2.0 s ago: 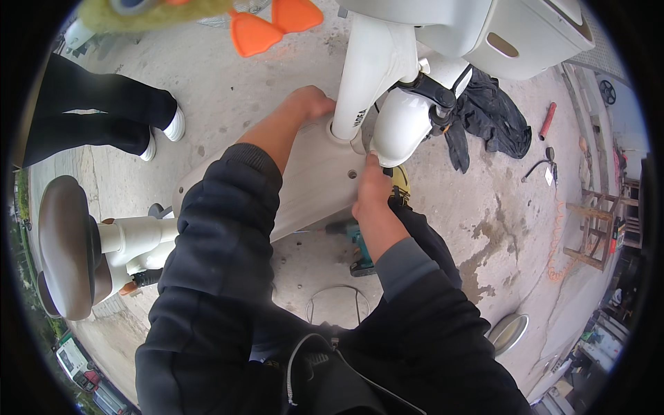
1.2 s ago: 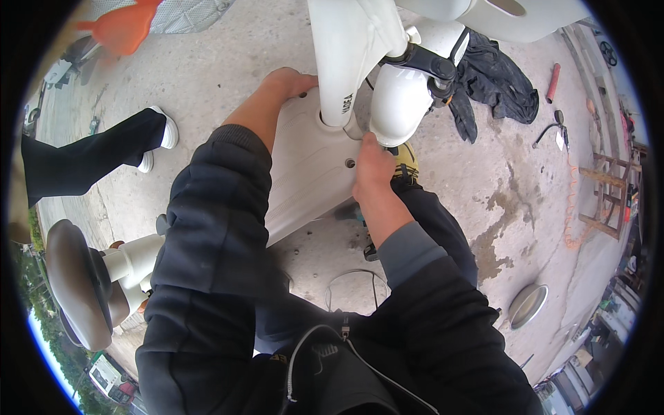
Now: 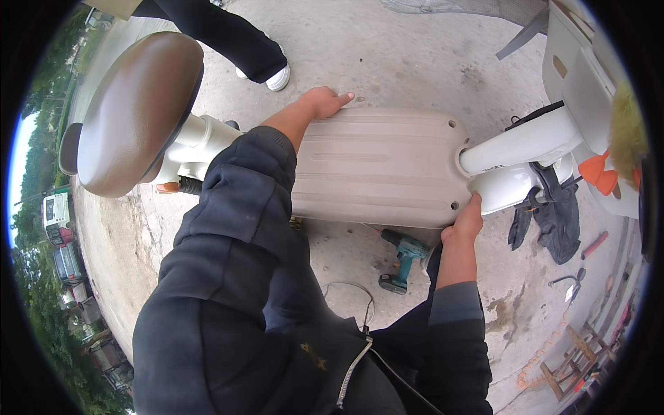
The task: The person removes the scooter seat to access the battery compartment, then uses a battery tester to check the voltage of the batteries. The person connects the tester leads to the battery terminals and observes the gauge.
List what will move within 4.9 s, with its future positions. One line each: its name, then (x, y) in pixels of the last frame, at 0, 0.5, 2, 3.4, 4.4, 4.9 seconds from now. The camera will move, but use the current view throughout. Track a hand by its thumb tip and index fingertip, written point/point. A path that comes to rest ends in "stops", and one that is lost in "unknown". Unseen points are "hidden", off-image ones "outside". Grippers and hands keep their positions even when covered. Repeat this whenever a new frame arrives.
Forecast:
left hand: (353, 97)/(333, 106) (325, 102)/(310, 110) (298, 117)/(301, 118) (302, 110)/(300, 113) (308, 105)/(302, 111) (303, 107)/(291, 104)

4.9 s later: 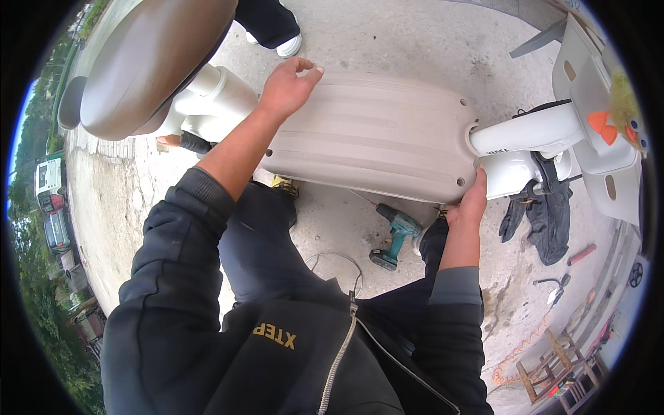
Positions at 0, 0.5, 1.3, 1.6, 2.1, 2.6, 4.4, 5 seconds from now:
beige scooter footboard cover: (368, 133) (362, 134) (385, 114) (380, 122) (406, 153) (465, 302) hidden hidden
left hand: (318, 71)/(304, 68) (258, 128)/(269, 136) (244, 117)/(263, 115) (248, 113)/(273, 115) (264, 115)/(292, 122) (333, 211)/(356, 216) (344, 254)/(342, 251) (433, 375)/(449, 364)
right hand: (483, 164)/(470, 166) (485, 159)/(472, 156) (524, 160)/(511, 153) (551, 177)/(538, 157) (591, 346)/(608, 273) (535, 403)/(544, 380) (447, 318)/(439, 321) (519, 281)/(520, 282)

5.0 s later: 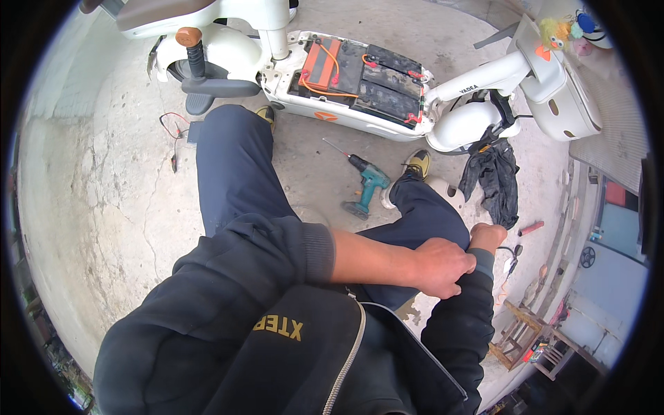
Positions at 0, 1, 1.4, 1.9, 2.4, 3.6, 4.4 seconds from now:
blue battery tester with leads: (195, 132) (195, 132) (195, 132) (195, 132) (195, 132) (209, 131) (163, 166)
left hand: (450, 285)/(461, 271) (449, 264)/(454, 250) (457, 282)/(452, 272) (425, 257)/(436, 231) (144, 202)/(151, 202) (223, 150)/(198, 122) (157, 177)/(169, 166)
right hand: (485, 226)/(486, 228) (479, 193)/(479, 194) (476, 171)/(488, 176) (397, 167)/(403, 161) (391, 166)/(396, 165) (359, 197)/(367, 196) (354, 173)/(363, 168)

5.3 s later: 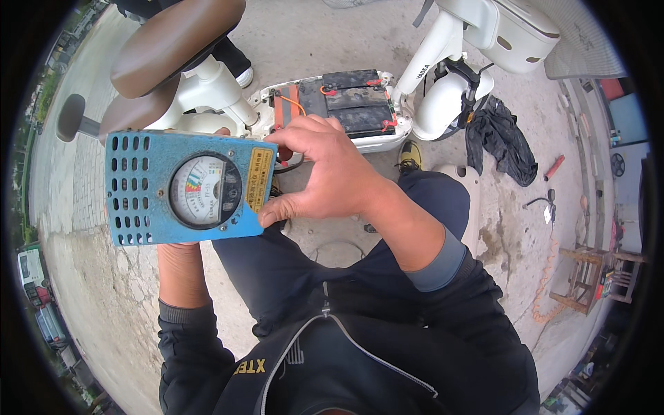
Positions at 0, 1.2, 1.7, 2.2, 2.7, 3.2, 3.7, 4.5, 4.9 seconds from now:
blue battery tester with leads: (190, 187) (271, 67) (253, 68) (259, 69) (270, 77) (345, 142) (352, 156) (345, 188) (338, 182)
left hand: (145, 169)/(188, 132) (242, 100)/(278, 95) (242, 109)/(264, 91) (255, 114)/(272, 92) (245, 147)/(288, 102) (333, 197)/(358, 184) (343, 208)/(363, 192) (332, 234)/(372, 202) (330, 228)/(366, 196)
right hand: (270, 234)/(266, 148) (331, 158)/(331, 153) (332, 144)/(328, 146) (332, 149)/(329, 150) (334, 150)/(326, 173) (339, 156)/(341, 157) (344, 160)/(344, 157) (355, 103)/(358, 100) (338, 98)/(338, 94)

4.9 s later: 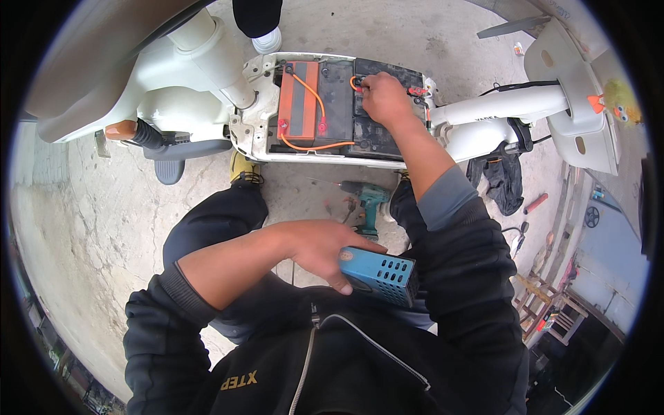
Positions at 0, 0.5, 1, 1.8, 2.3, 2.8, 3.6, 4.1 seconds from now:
blue battery tester with leads: (378, 275) (374, 278) (377, 277) (379, 278) (370, 280) (375, 280) (369, 194) (310, 106)
left hand: (342, 290)/(382, 250) (339, 294)/(382, 251) (340, 293)/(384, 251) (337, 295)/(380, 251) (334, 295)/(378, 253) (338, 299)/(382, 256) (373, 224)/(384, 200) (314, 106)/(322, 110)
right hand: (365, 91)/(365, 85) (364, 92)/(366, 88) (368, 88)/(365, 82) (332, 132)/(331, 120) (330, 161)/(321, 138) (340, 214)/(345, 199) (416, 165)/(405, 152) (377, 139)/(378, 119)

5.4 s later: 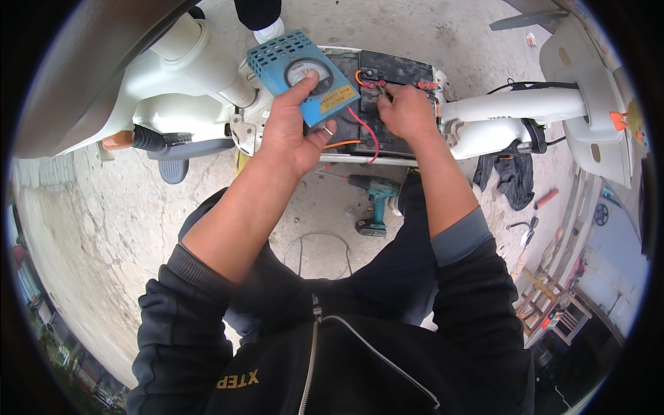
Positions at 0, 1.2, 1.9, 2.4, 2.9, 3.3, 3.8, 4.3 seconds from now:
blue battery tester with leads: (303, 78) (316, 81) (317, 71) (317, 66) (340, 62) (345, 65) (360, 74) (351, 75)
left hand: (314, 73)/(320, 73) (330, 75)/(330, 80) (319, 62)/(326, 72) (318, 59)/(326, 67) (330, 57)/(344, 71) (341, 76)/(349, 78) (342, 60)/(351, 72) (328, 58)/(342, 83)
right hand: (383, 98)/(386, 97) (395, 94)/(391, 89) (389, 145)/(378, 142) (525, 181)/(527, 176) (462, 103)/(456, 103) (441, 88)/(438, 89) stops

